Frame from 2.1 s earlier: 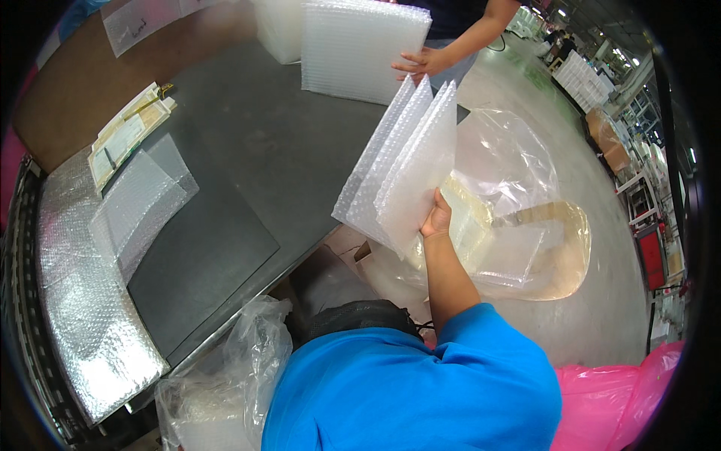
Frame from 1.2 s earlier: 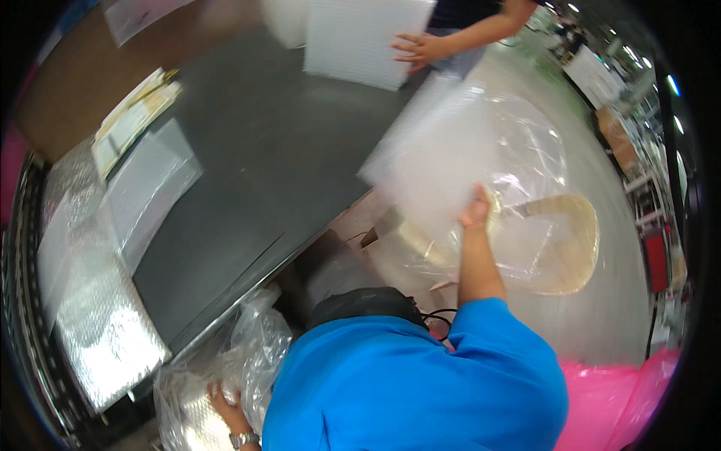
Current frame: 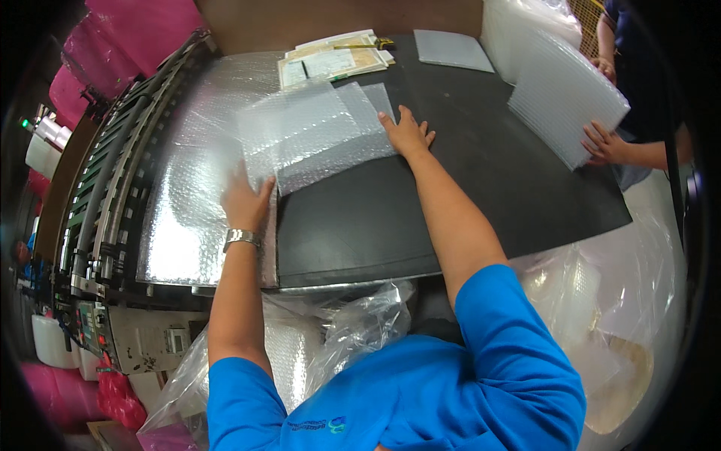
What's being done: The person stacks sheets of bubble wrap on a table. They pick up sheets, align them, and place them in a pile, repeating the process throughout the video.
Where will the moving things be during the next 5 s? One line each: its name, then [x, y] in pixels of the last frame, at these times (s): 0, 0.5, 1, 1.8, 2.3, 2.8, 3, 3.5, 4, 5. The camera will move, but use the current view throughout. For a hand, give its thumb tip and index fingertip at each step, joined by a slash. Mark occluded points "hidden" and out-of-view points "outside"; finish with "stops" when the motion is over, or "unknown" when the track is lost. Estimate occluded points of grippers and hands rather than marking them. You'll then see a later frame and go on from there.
stack of clear bubble wrap sheets: [318, 133] [324, 139] [319, 142] [316, 144] [303, 149] [312, 148] [315, 148] [317, 148] [316, 147] [302, 148]
left hand: [270, 179]/[240, 159] [286, 187]/[277, 179] [254, 170]/[245, 165] [264, 176]/[246, 163] [290, 184]/[279, 170] [252, 167]/[243, 161] [245, 166]/[229, 161] [242, 167]/[225, 162] [242, 167]/[224, 162] [284, 179]/[271, 164]
right hand: [379, 115]/[402, 108] [372, 113]/[377, 112] [363, 124]/[372, 112] [360, 127]/[380, 112] [353, 129]/[371, 113] [354, 127]/[377, 111] [359, 125]/[377, 113] [360, 125]/[378, 112] [361, 125]/[378, 112] [355, 126]/[372, 110]

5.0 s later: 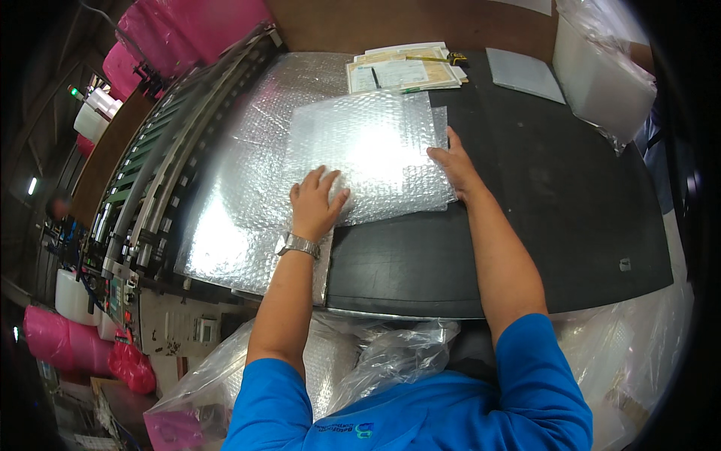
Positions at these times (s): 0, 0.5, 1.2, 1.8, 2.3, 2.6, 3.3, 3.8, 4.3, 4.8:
stack of clear bubble wrap sheets: [366, 158] [376, 158] [378, 156] [379, 155] [379, 155] [380, 155] [371, 152] [409, 148] [425, 208] [414, 213]
left hand: [346, 192]/[334, 173] [318, 176]/[309, 168] [307, 175]/[291, 165] unknown
right hand: [427, 148]/[443, 131] [423, 150]/[449, 135] [425, 149]/[451, 134] [426, 147]/[450, 132] [426, 149]/[452, 135] [426, 148]/[451, 134] [429, 159]/[456, 138] [499, 210]/[520, 136] [491, 252]/[499, 200] [494, 238]/[467, 143]

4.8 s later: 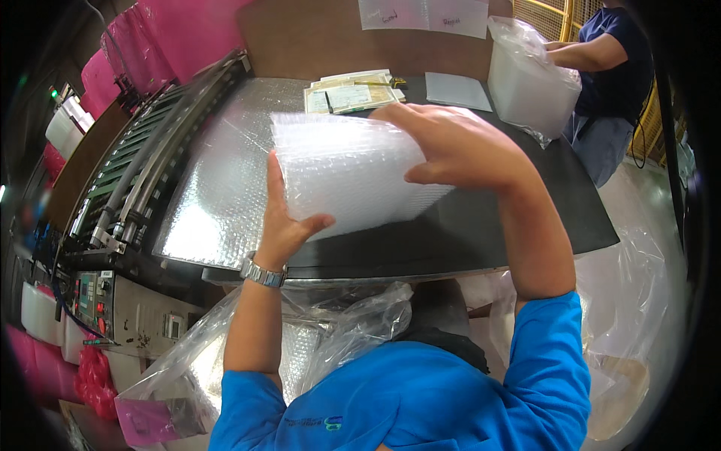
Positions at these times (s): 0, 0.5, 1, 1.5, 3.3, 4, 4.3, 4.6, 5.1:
stack of clear bubble wrap sheets: [355, 171] [342, 166] [258, 157] [259, 162] [365, 170] [498, 127] [499, 129] [490, 127] [522, 139]
thin bunch of clear bubble wrap sheets: hidden hidden hidden hidden [218, 171] [246, 322] [238, 357] [255, 364] [247, 354]
left hand: [333, 221]/[280, 159] [328, 214]/[291, 195] [259, 215]/[216, 210] [265, 222]/[220, 216] [174, 245]/[182, 234] [177, 313]/[169, 297] [169, 368]/[142, 348] [189, 350]/[171, 332] [279, 359]/[273, 343]
right hand: [411, 178]/[385, 119] [412, 136]/[426, 80] [412, 226]/[417, 206] [413, 226]/[416, 208] [425, 169]/[428, 157] [501, 175]/[491, 170] [506, 176]/[498, 170] [507, 179]/[498, 174] [508, 186]/[502, 178]

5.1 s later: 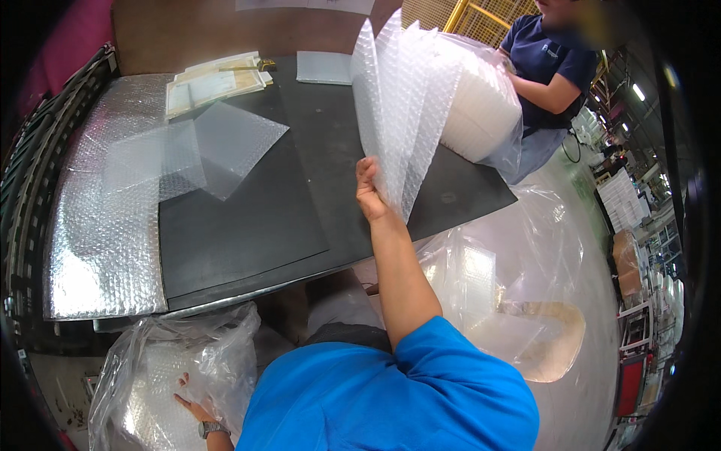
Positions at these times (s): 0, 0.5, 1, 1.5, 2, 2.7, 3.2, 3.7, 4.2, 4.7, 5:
stack of clear bubble wrap sheets: [402, 113] [399, 110] [543, 223] [461, 285] hidden hidden hidden hidden hidden hidden hidden
thin bunch of clear bubble wrap sheets: [169, 395] [166, 389] [162, 395] [193, 399] stops
stack of clear bubble wrap sheets: [214, 152] [214, 152] [214, 152] [214, 152] [214, 152] [214, 152] [214, 152] [214, 152] [202, 155] [185, 167] [208, 166]
left hand: [199, 389]/[187, 374] [211, 372]/[198, 360] [217, 347]/[208, 338] [262, 353]/[248, 332] [305, 358]/[297, 316] [286, 351]/[278, 324] [285, 353]/[277, 326] [247, 352]/[246, 338] [174, 284]/[169, 268] [125, 174]/[105, 158] [184, 200]/[164, 185]
right hand: [388, 163]/[381, 155] [380, 164]/[373, 156] [516, 258]/[510, 253] [495, 269]/[510, 265] [458, 410]/[453, 402] [504, 416]/[524, 395] [510, 402]/[532, 389] [279, 123]/[304, 113] [257, 153]/[265, 128] [242, 137]/[254, 121] [245, 136]/[252, 131]

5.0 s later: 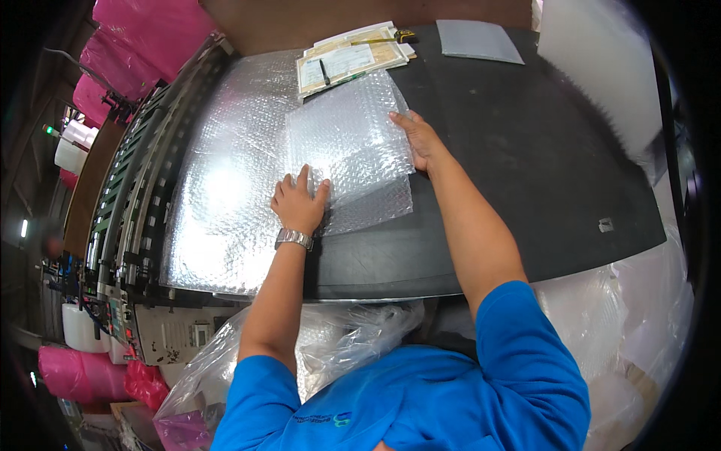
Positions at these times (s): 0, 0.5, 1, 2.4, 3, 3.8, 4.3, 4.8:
stack of clear bubble wrap sheets: [347, 152] [311, 133] [352, 177] [135, 222] [124, 249] [125, 253] [146, 219] [216, 203]
left hand: [323, 183]/[300, 165] [270, 196]/[239, 169] [308, 225]/[258, 197] [181, 285]/[156, 293] [175, 305]/[149, 315] [145, 296]/[160, 264] [154, 282]/[171, 255] [209, 284]/[225, 255]
right hand: [389, 120]/[398, 111] [417, 155]/[419, 86] [426, 188]/[428, 144] [404, 224]/[400, 197] [409, 226]/[403, 201] [411, 224]/[405, 201] [409, 225]/[404, 202] [408, 237]/[401, 194]

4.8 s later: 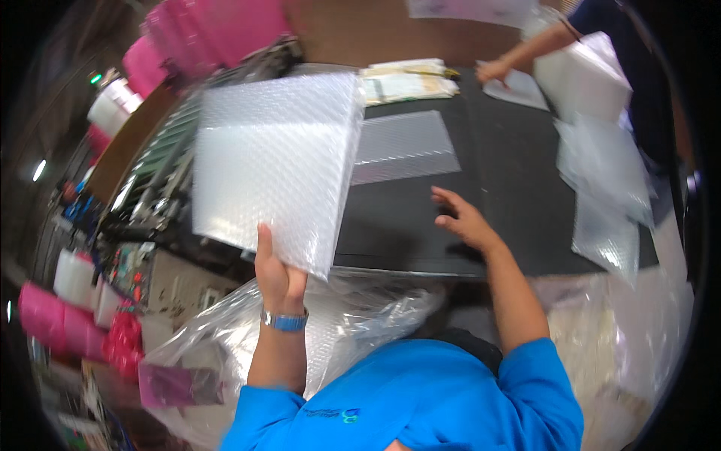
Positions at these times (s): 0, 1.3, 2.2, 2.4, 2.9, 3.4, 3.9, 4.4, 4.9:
stack of clear bubble wrap sheets: [279, 167] [571, 339] hidden hidden hidden hidden hidden hidden hidden
stack of clear bubble wrap sheets: [403, 147] [403, 147] [388, 149] [396, 144] [395, 144] [395, 150] [394, 150] [385, 148] [395, 149]
left hand: [262, 226]/[280, 208] [384, 260]/[380, 243] [358, 192]/[336, 163] [366, 186]/[355, 168] [377, 183]/[375, 169] [286, 162]/[296, 160] [279, 160]/[289, 165] [356, 174]/[354, 168] [294, 156]/[318, 149]
right hand: [438, 222]/[435, 192] [603, 341]/[617, 346] [442, 165]/[451, 143] [442, 153]/[453, 139] [427, 159]/[448, 137] [432, 160]/[449, 143] stops

